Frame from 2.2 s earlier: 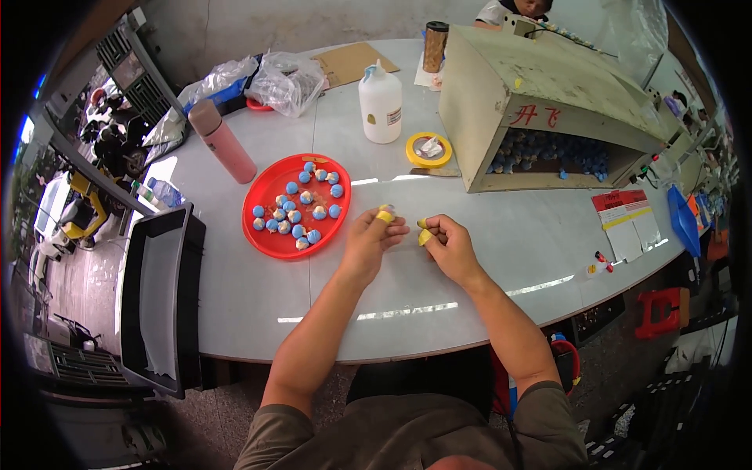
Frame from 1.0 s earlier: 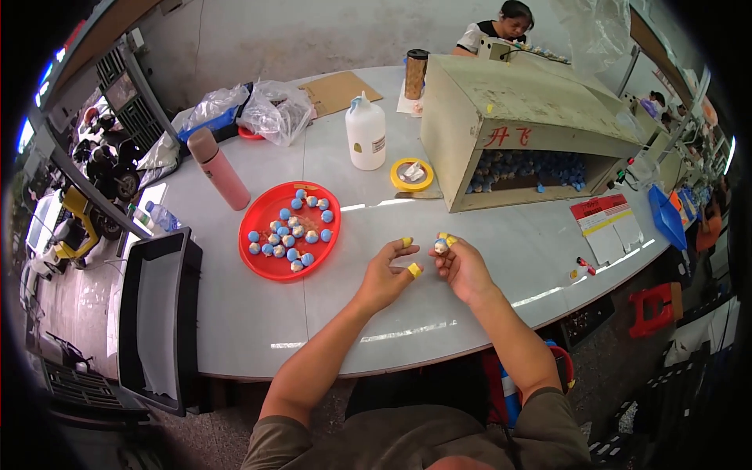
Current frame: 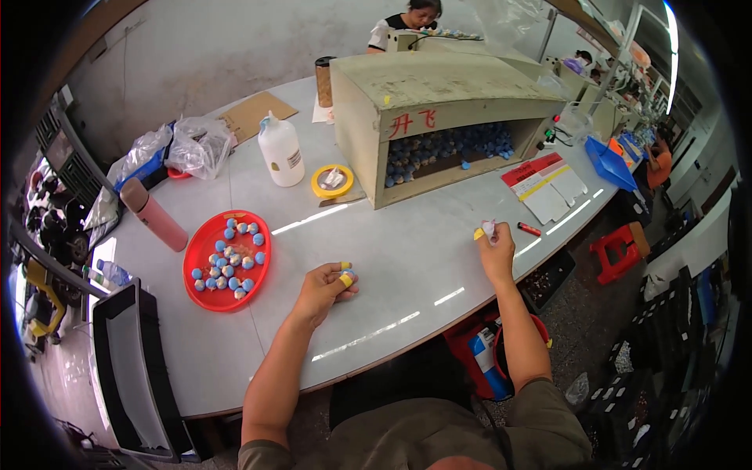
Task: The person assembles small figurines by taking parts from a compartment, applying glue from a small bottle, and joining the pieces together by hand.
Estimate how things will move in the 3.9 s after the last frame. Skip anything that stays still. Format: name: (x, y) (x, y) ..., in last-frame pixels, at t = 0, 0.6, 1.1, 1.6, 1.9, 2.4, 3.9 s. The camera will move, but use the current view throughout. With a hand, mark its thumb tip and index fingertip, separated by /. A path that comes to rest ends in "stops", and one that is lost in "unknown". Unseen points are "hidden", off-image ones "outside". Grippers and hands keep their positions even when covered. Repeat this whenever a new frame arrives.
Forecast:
small glue bottle: (489, 230) (371, 265) (370, 277) stops
left hand: (350, 275)/(351, 266) (352, 283)/(354, 273) (354, 289)/(357, 279) stops
right hand: (480, 232)/(488, 225) (372, 273)/(369, 258) (374, 282)/(372, 270) (369, 284)/(369, 272) (368, 286)/(369, 275) stops

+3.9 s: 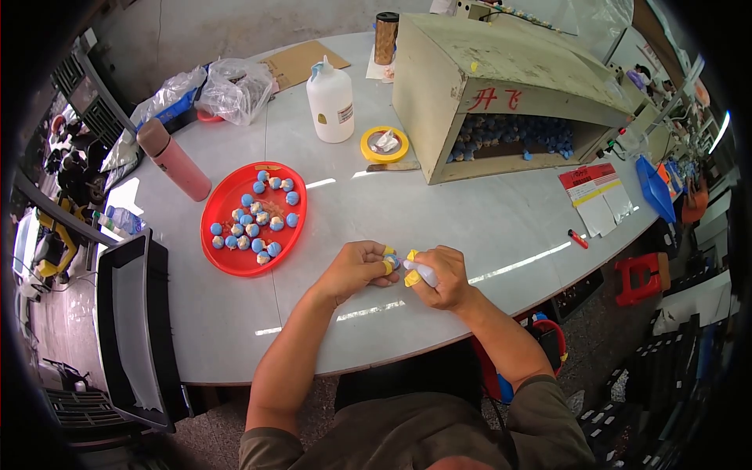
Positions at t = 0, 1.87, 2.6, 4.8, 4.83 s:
blue and white figurine head: (392, 261) (381, 249) (383, 231) stops
small glue bottle: (423, 271) hidden (574, 248) stops
small blue figurine piece: hidden (532, 156) (387, 229) stops
left hand: (392, 263)/(396, 256) (385, 250)/(382, 242) (381, 233)/(381, 228) (377, 229)/(385, 230) (377, 228)/(386, 232)
right hand: (413, 271)/(418, 261) (527, 160)/(536, 151) (387, 237)/(391, 221) (388, 239)/(394, 235) (387, 240)/(395, 235)

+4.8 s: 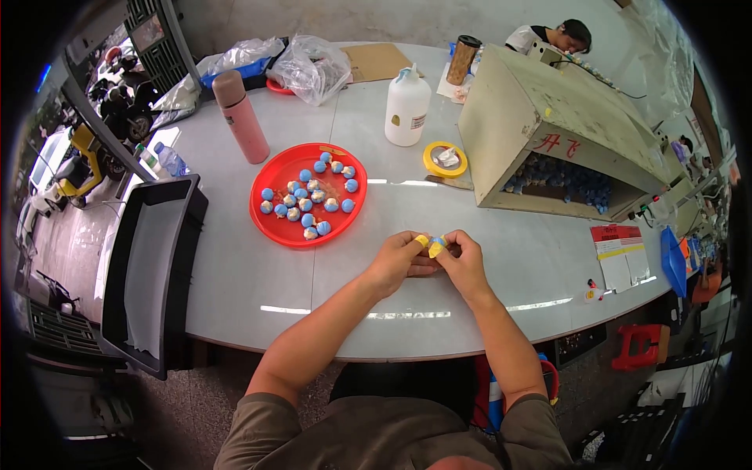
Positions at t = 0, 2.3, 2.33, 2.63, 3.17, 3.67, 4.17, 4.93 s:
left hand: (426, 234)/(432, 240) (441, 241)/(443, 246) (441, 241)/(443, 246) (443, 241)/(445, 246) (423, 232)/(426, 232) (428, 245)/(430, 238) (425, 251)/(426, 244) (425, 254)/(423, 246)
right hand: (431, 247)/(439, 245) (450, 239)/(449, 250) (450, 239)/(449, 250) (453, 239)/(452, 251) (443, 240)/(441, 237) (441, 245)/(438, 239) (440, 254)/(437, 247) (440, 255)/(439, 250)

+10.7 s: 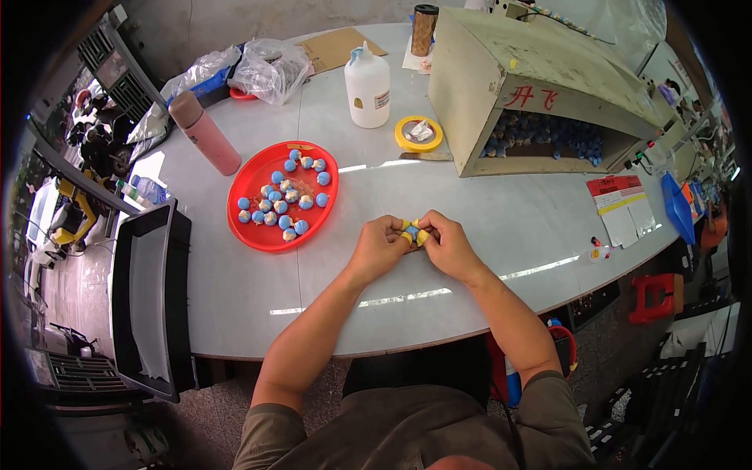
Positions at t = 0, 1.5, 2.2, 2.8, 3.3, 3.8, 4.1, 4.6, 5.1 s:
blue and white figurine head: (412, 231) (411, 229) (412, 226) (323, 187) hidden hidden hidden hidden hidden
small glue bottle: (597, 253) (597, 253) (597, 253) (597, 253) (597, 253) (597, 253) (597, 253) (577, 240) (554, 227)
small blue figurine piece: (412, 231) (411, 229) (412, 226) (323, 187) hidden hidden hidden hidden hidden
blue and white figurine head: hidden hidden hidden hidden hidden (532, 152) (424, 229) (408, 228) (421, 242)
left hand: (406, 237)/(408, 227) (407, 232)/(408, 224) (402, 222)/(410, 218) (317, 187)/(335, 176) (349, 193)/(365, 185) (391, 214)/(397, 207) (415, 227)/(418, 224) (407, 231)/(410, 223) (423, 243)/(423, 237)
right hand: (424, 233)/(420, 227) (423, 230)/(418, 223) (422, 227)/(416, 222) (433, 216)/(431, 203) (519, 155)/(527, 148) (524, 158)/(533, 150) (434, 231)/(443, 209) (560, 248)/(590, 245) (542, 229)/(551, 222)

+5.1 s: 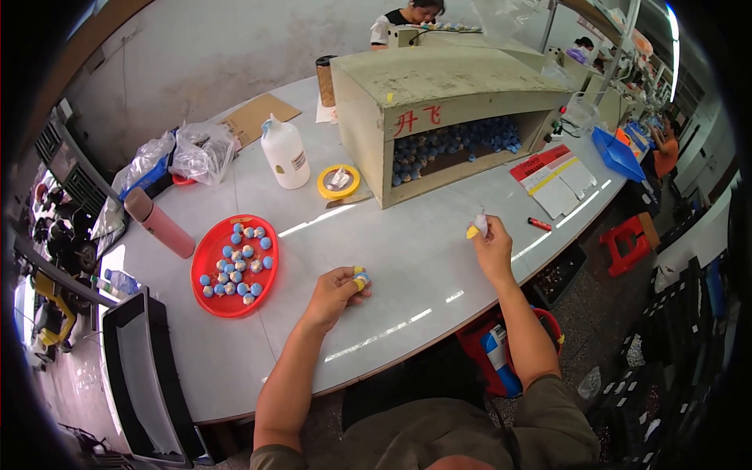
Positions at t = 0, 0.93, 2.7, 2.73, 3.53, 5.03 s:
small glue bottle: (481, 224) (394, 287) (391, 295) (391, 296) (393, 296) (529, 232)
left hand: (363, 279)/(363, 273) (369, 291)/(371, 286) (364, 286)/(369, 283) (364, 286)/(368, 283) (365, 286)/(369, 284) (350, 281)/(349, 273)
right hand: (472, 230)/(479, 221) (389, 290)/(389, 278) (382, 296)/(386, 286) (382, 296)/(387, 286) (382, 295)/(387, 286) (475, 181)/(480, 167)

